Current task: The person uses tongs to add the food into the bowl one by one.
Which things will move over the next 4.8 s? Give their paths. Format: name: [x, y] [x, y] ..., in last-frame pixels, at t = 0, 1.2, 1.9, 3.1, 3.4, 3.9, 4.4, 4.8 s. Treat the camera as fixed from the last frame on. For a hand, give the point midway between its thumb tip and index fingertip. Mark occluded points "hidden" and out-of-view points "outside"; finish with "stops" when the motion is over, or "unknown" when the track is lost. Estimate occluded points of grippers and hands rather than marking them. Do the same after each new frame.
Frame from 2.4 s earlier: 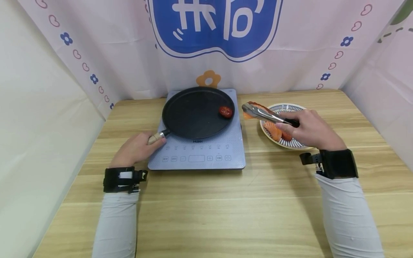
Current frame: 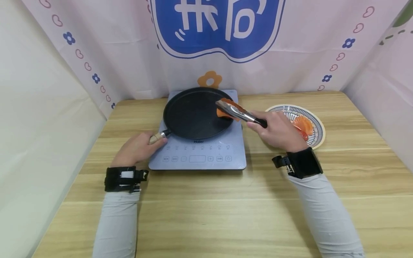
metal tongs with black grips: [241, 114] [225, 121] [224, 122] [227, 125] [238, 127] [261, 131] [289, 135] [295, 137]
orange salmon slice: [224, 109] [211, 118] [211, 122] stops
right hand: [240, 119] [225, 126] [225, 127] [230, 132] [243, 137] [263, 140] [295, 145] [300, 145]

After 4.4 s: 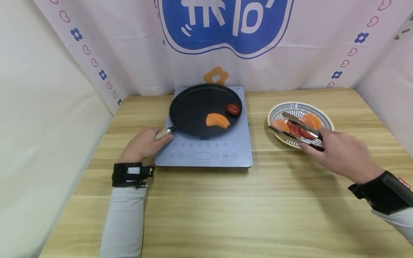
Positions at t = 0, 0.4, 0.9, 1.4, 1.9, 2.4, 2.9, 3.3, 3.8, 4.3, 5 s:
metal tongs with black grips: [297, 133] [304, 136] [301, 134] [297, 127] [296, 125] [296, 123] [296, 124] [296, 125] [296, 124] [297, 122] [294, 124]
orange salmon slice: [280, 127] [280, 127] [280, 127] [280, 127] [280, 127] [280, 127] [280, 127] [280, 127] [280, 127] [286, 120] [282, 120]
right hand: [303, 144] [308, 144] [306, 143] [303, 138] [301, 134] [300, 131] [302, 134] [301, 134] [301, 133] [302, 129] [298, 134]

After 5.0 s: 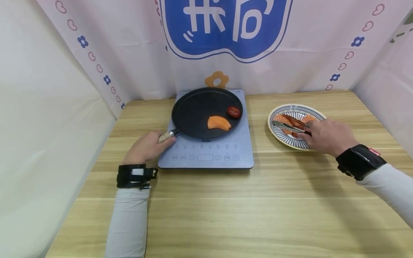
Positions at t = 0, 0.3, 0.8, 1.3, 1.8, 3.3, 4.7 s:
metal tongs with black grips: [294, 125] [294, 126] [295, 125] [297, 125] [300, 122] [300, 115] [264, 100]
orange salmon slice: [282, 122] [282, 122] [283, 122] [284, 122] [285, 120] [285, 112] [250, 94]
right hand: [298, 135] [297, 134] [297, 131] [298, 132] [297, 129] [301, 125] [267, 112]

